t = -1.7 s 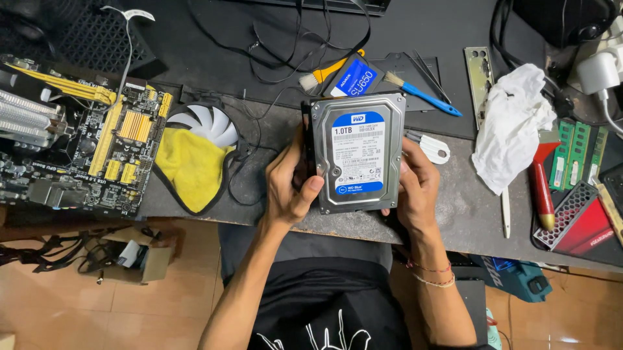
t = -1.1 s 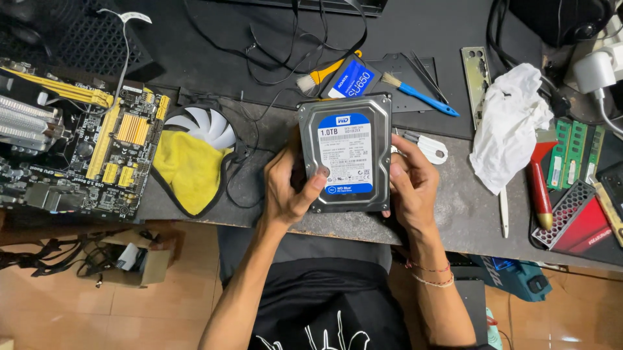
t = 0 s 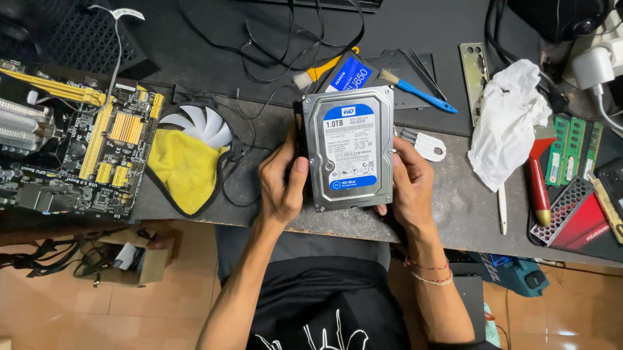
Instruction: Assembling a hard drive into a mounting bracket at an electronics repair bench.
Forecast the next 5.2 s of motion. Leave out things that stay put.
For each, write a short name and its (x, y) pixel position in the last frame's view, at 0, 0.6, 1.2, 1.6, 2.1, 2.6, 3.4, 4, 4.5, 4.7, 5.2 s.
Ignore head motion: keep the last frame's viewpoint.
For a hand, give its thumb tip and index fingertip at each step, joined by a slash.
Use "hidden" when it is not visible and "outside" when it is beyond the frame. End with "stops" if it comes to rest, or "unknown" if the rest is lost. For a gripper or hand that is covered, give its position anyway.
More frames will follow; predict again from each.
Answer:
blue-label hard drive with black mounting bracket: (348, 149) (349, 141) (349, 137) (350, 137) (351, 137) (350, 139) (378, 141) (391, 152) (388, 160) (387, 160) (383, 172)
left hand: (301, 160)/(299, 120) (324, 197)/(298, 117) (327, 197)/(301, 112) (317, 191)/(297, 114) (332, 206)/(303, 114) (332, 206)/(301, 113) (376, 214)/(325, 122) (374, 215)/(346, 135) (369, 215)/(347, 145) (363, 212)/(346, 145) (374, 198)/(370, 118)
right hand: (394, 156)/(380, 135) (399, 157)/(378, 137) (396, 173)/(379, 135) (395, 175)/(379, 136) (396, 173)/(378, 135) (395, 175)/(378, 136) (422, 145)/(388, 178) (438, 152)/(410, 166) (436, 158)/(403, 169) (438, 155)/(397, 160) (422, 158)/(392, 169)

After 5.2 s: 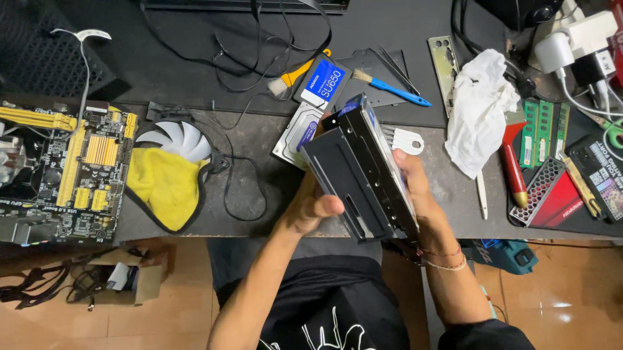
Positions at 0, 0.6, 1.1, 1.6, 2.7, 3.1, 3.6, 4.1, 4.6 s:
blue-label hard drive with black mounting bracket: (360, 172) (386, 172) (365, 157) (350, 149) (342, 161) (334, 147) (350, 158) (348, 160) (338, 161)
small white cleaning brush: (405, 141) (425, 146) (421, 142) (450, 139) (414, 158) (416, 203) (435, 196) (458, 154) (431, 197)
left hand: (351, 200)/(342, 121) (378, 202)/(343, 110) (357, 174)/(315, 103) (333, 158)/(311, 108) (328, 179)/(306, 120) (328, 180)/(284, 116) (363, 199)/(281, 101) (351, 190)/(274, 111) (332, 190)/(274, 116)
right hand: (397, 155)/(370, 168) (411, 156)/(420, 138) (411, 150)/(418, 132) (434, 143)/(437, 126) (385, 163)/(369, 142) (397, 200)/(382, 183) (420, 198)/(394, 194) (443, 156)/(438, 137) (432, 188)/(417, 180)

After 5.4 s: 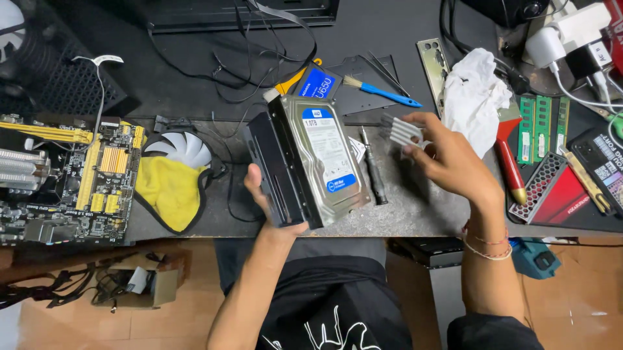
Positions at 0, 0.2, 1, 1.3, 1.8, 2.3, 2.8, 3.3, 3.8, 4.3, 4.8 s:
blue-label hard drive with black mounting bracket: (310, 162) (314, 166) (334, 164) (335, 165) (344, 155) (345, 153) (342, 153) (355, 141) (347, 153) (354, 153) (369, 158)
left hand: (253, 165)/(293, 134) (253, 157)/(307, 124) (317, 202)/(277, 117) (335, 214)/(272, 111) (322, 193)/(307, 157) (336, 204)/(342, 191) (325, 202)/(337, 214) (292, 178)/(285, 152) (271, 168)/(290, 147) (269, 173)/(301, 159) (287, 194)/(313, 170)
right hand: (411, 150)/(406, 119) (417, 149)/(419, 116) (367, 211)/(356, 135) (370, 205)/(357, 134) (374, 185)/(355, 138) (370, 189)/(361, 129) (370, 189)/(364, 126) (413, 147)/(367, 155) (406, 167)/(395, 194) (411, 173)/(406, 191) (409, 172)/(413, 186)

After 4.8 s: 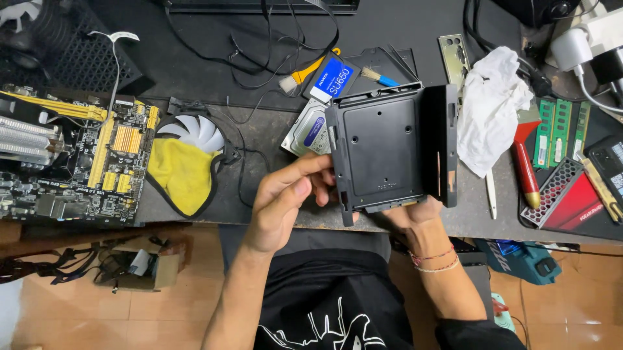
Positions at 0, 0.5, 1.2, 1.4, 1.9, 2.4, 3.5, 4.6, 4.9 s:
blue-label hard drive with black mounting bracket: (391, 152) (390, 151) (359, 160) (382, 165) (377, 156) (382, 151) (371, 152) (363, 159) (367, 159)
left hand: (305, 183)/(332, 161) (318, 195)/(332, 163) (338, 176)/(323, 141) (347, 188)/(314, 133) (359, 201)/(311, 126) (345, 180)/(320, 126) (331, 177)/(328, 140) (334, 174)/(326, 149) (338, 172)/(327, 145)
right hand: (432, 167)/(434, 183) (417, 158)/(415, 177) (416, 165)/(416, 186) (437, 176)/(425, 179) (395, 182)/(382, 150) (410, 194)/(390, 157) (397, 196)/(381, 169) (380, 216)/(371, 164) (380, 214)/(372, 164)

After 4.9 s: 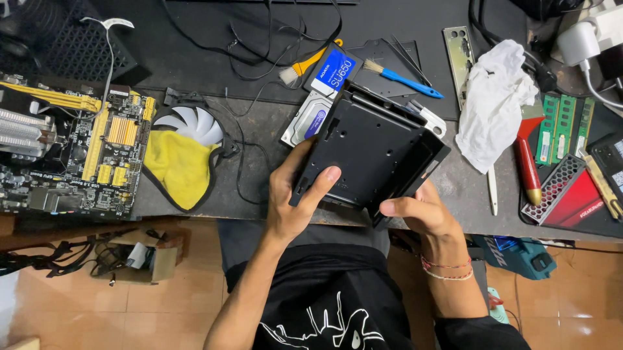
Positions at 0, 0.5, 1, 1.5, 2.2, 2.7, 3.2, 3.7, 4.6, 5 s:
blue-label hard drive with black mounting bracket: (370, 154) (369, 154) (344, 156) (349, 164) (389, 158) (365, 147) (336, 152) (310, 138) (251, 138) (256, 131)
purple-label hard drive: (307, 121) (307, 121) (307, 121) (307, 121) (307, 121) (307, 121) (307, 121) (300, 128) (291, 139) (327, 125)
left hand: (341, 167)/(329, 139) (338, 166)/(329, 140) (316, 152)/(322, 154) (325, 174)/(338, 174) (343, 160)/(343, 141) (322, 155)/(327, 139) (297, 158)/(299, 145) (278, 158)/(275, 142) (235, 173)/(219, 154) (242, 165)/(223, 145)
right hand: (382, 210)/(374, 159) (384, 214)/(377, 166) (378, 216)/(377, 134) (357, 206)/(406, 113) (445, 156)/(416, 151) (417, 124)/(382, 138) (391, 152)/(374, 150) (383, 143)/(362, 130) (306, 184)/(324, 111) (357, 139)/(361, 86)

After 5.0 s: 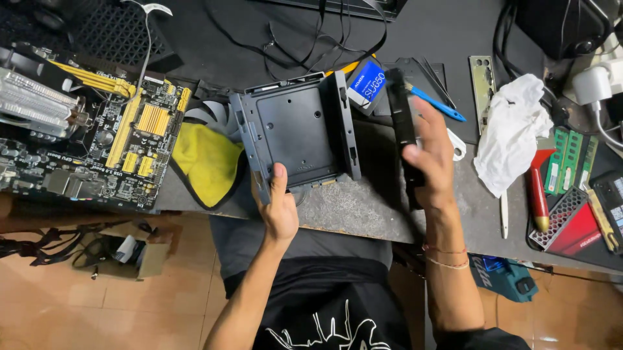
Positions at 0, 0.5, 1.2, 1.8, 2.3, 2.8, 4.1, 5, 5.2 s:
blue-label hard drive with black mounting bracket: (295, 134) (314, 139) (319, 144) (319, 148) (330, 150) (338, 153) (335, 153) stops
purple-label hard drive: (406, 139) (442, 133) (423, 145) (405, 143) (409, 146) (412, 147) (414, 154) stops
left hand: (277, 166)/(260, 144) (290, 163)/(275, 142) (298, 164)/(290, 154) (289, 172)/(278, 151) (297, 173)/(292, 148) (301, 172)/(297, 147) (297, 170)/(295, 145) stops
right hand: (408, 153)/(411, 102) (489, 138)/(419, 116) (468, 138)/(422, 129) (435, 149)/(406, 144) (435, 154)/(398, 142) (432, 157)/(396, 146) (442, 150)/(396, 147) (437, 150)/(393, 141) (438, 149)/(394, 141)

